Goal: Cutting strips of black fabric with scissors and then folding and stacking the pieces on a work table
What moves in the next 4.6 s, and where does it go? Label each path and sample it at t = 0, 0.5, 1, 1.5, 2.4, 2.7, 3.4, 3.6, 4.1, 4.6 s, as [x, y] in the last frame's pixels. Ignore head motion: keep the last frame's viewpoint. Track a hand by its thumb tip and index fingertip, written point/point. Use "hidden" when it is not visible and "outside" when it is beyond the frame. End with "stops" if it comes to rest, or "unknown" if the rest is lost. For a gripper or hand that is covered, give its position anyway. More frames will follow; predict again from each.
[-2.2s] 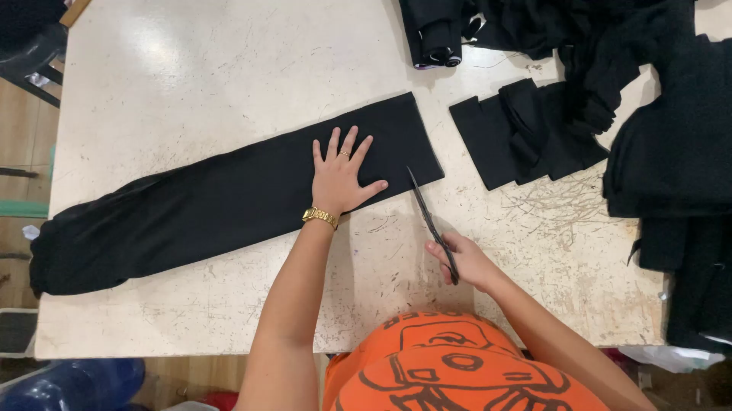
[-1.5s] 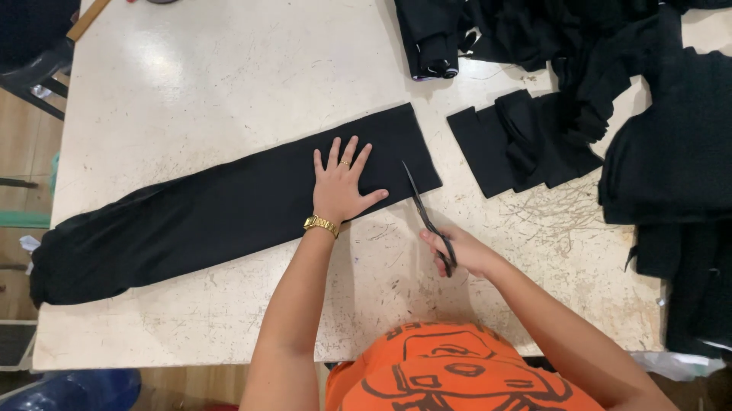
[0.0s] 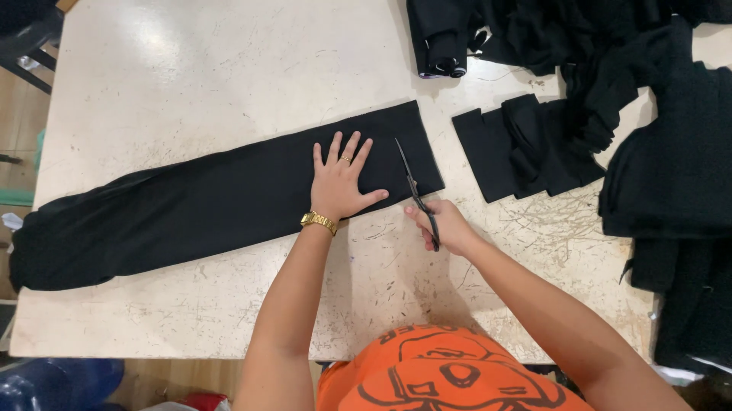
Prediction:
black tailor's scissors: [417, 196] [410, 175] [408, 162] [408, 157] [480, 211] [474, 211] [439, 203] [437, 204] [431, 258] [429, 226]
left hand: [388, 194]/[371, 140] [388, 195]/[371, 141] [389, 195]/[371, 142] [389, 194]/[372, 141] [415, 194]/[400, 141] [429, 188]/[417, 135] [370, 191]/[355, 154] [354, 181]/[331, 143] [350, 164]/[325, 128] [349, 164]/[325, 128]
right hand: [406, 209]/[417, 223] [398, 186]/[412, 207] [391, 167]/[410, 193] [396, 170]/[412, 186] [465, 239]/[486, 250] [466, 243]/[487, 254] [428, 230]/[446, 241] [429, 232]/[447, 243] [427, 274]/[435, 292] [422, 237]/[430, 258]

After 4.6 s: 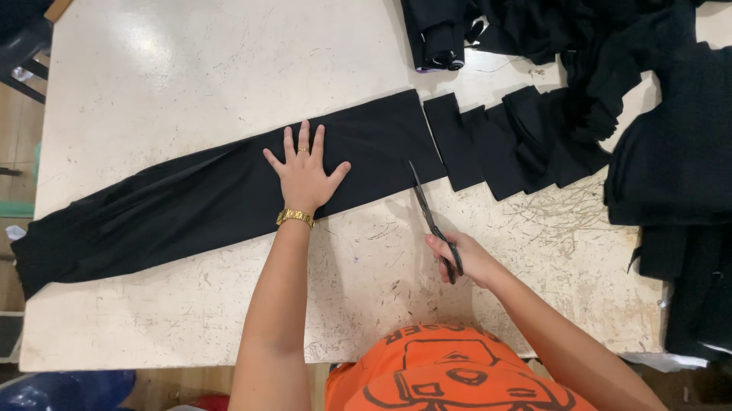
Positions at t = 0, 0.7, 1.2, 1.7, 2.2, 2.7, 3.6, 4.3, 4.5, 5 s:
black tailor's scissors: [432, 224] [434, 226] [425, 206] [418, 181] [416, 174] [411, 164] [422, 168] [493, 256] stops
long folded black fabric: [234, 198] [235, 195] [235, 198] [232, 200] [233, 201] [232, 200] [215, 203] [226, 194] [228, 196] [240, 191]
right hand: [425, 235]/[435, 256] [425, 240]/[438, 257] [415, 218]/[429, 236] [406, 190]/[422, 215] [405, 186]/[421, 210] [401, 180]/[414, 197] [416, 199]/[432, 211] [574, 191]/[571, 178] [615, 108]/[623, 100] [637, 114]/[616, 108]

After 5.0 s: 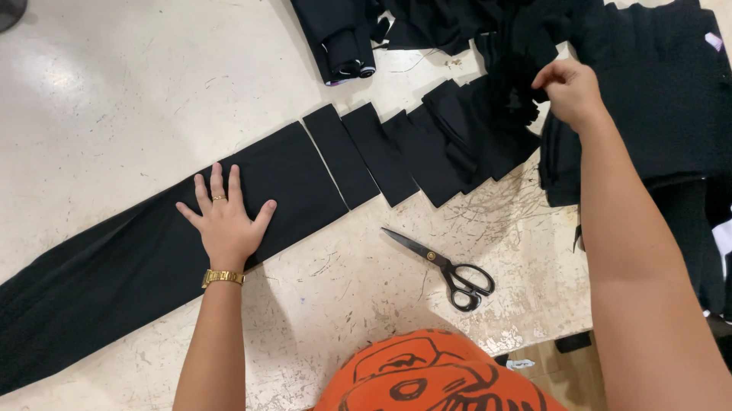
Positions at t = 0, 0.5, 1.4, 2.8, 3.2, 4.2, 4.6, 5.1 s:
right hand: [557, 91]/[535, 87] [512, 101]/[513, 94] [535, 79]/[530, 73] [533, 103]/[519, 108] [537, 94]/[532, 87] [547, 131]/[523, 139] [528, 162]/[515, 163] [476, 155]/[490, 146]

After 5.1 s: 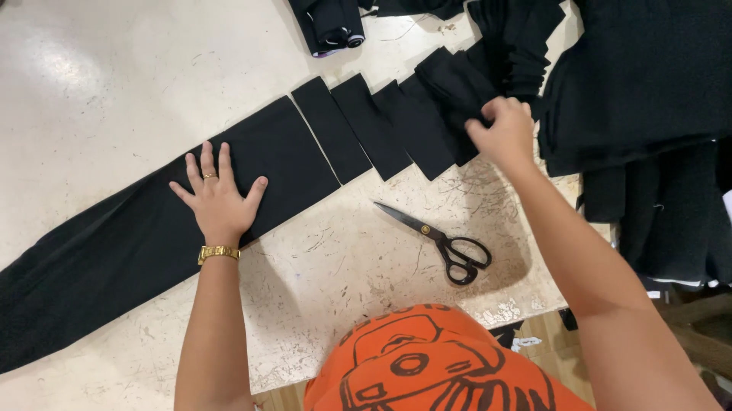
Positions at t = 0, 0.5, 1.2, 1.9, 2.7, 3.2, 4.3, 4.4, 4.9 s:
black tailor's scissors: [436, 235] [436, 235] [436, 235] [436, 235] [431, 230] [435, 232] [402, 197] [406, 215] [347, 232]
long folded black fabric: [142, 242] [139, 245] [139, 244] [132, 248] [179, 243] [187, 233] [126, 270] [132, 256] [133, 240]
black fabric strip: [371, 127] [371, 127] [371, 127] [377, 129] [387, 114] stops
overlapping bunch of black strips: [419, 128] [419, 128] [434, 121] [442, 112] stops
creased black fabric strip: [460, 97] [480, 86] [516, 67] [516, 67] hidden hidden hidden hidden hidden
left hand: [265, 177]/[225, 145] [264, 178]/[223, 145] [265, 178]/[226, 145] [263, 179]/[224, 146] [284, 208]/[247, 171] [287, 212]/[250, 175] [282, 202]/[243, 165] [272, 180]/[231, 145] [261, 160]/[221, 130]

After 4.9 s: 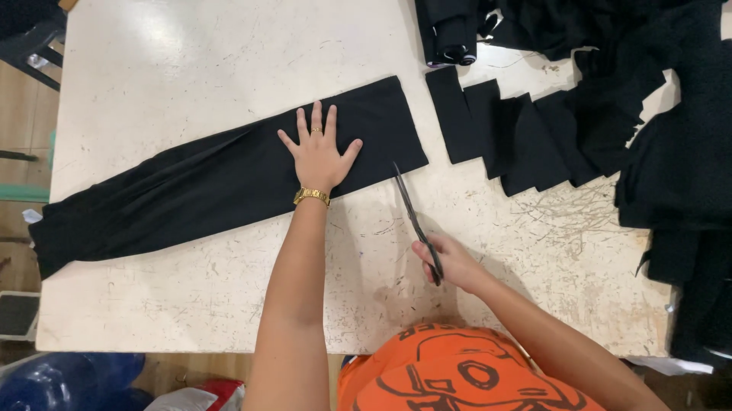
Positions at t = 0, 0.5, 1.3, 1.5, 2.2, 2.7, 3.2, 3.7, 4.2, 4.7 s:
black tailor's scissors: [416, 226] [411, 213] [404, 192] [401, 189] [391, 166] [384, 139] [377, 130] [376, 115] [523, 112] [555, 92]
long folded black fabric: [234, 182] [230, 182] [231, 180] [231, 180] [230, 181] [232, 179] [230, 180] [232, 177] [257, 204] [286, 203]
black fabric strip: hidden hidden hidden hidden hidden hidden hidden [398, 108] [550, 96] [546, 86]
overlapping bunch of black strips: [535, 142] [535, 142] [535, 142] [535, 142] [535, 142] [535, 142] [535, 142] [535, 142] [588, 110] [601, 113]
left hand: [359, 143]/[333, 108] [359, 142]/[332, 108] [362, 143]/[333, 107] [362, 144]/[333, 108] [362, 144]/[332, 107] [362, 145]/[332, 107] [362, 145]/[332, 107] [363, 146]/[333, 108] [437, 193]/[410, 144] [477, 188]/[463, 146]
right hand: [411, 242]/[423, 259] [407, 229]/[421, 247] [400, 209]/[416, 230] [399, 207]/[415, 225] [392, 188]/[406, 205] [382, 161]/[400, 185] [380, 154]/[400, 178] [383, 146]/[399, 164] [515, 127]/[526, 155] [538, 136]/[533, 131]

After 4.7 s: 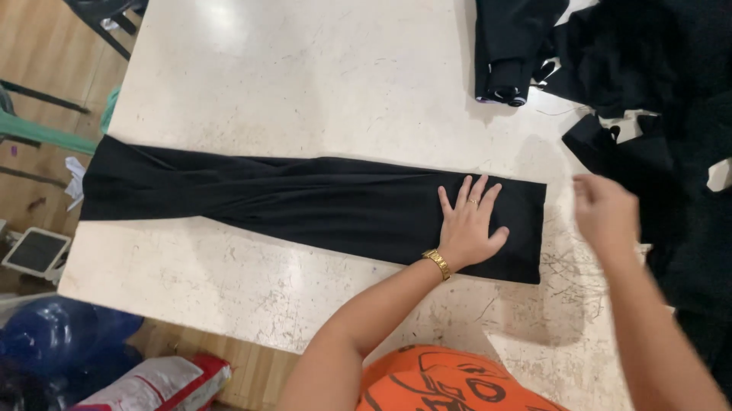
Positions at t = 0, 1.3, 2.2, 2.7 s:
left hand: [505, 231]/[498, 186] [253, 199]/[251, 195] [263, 200]/[263, 182] [350, 202]/[344, 175]
right hand: [576, 192]/[572, 186] [522, 197]/[523, 189] [527, 198]/[519, 185] [535, 201]/[526, 197]

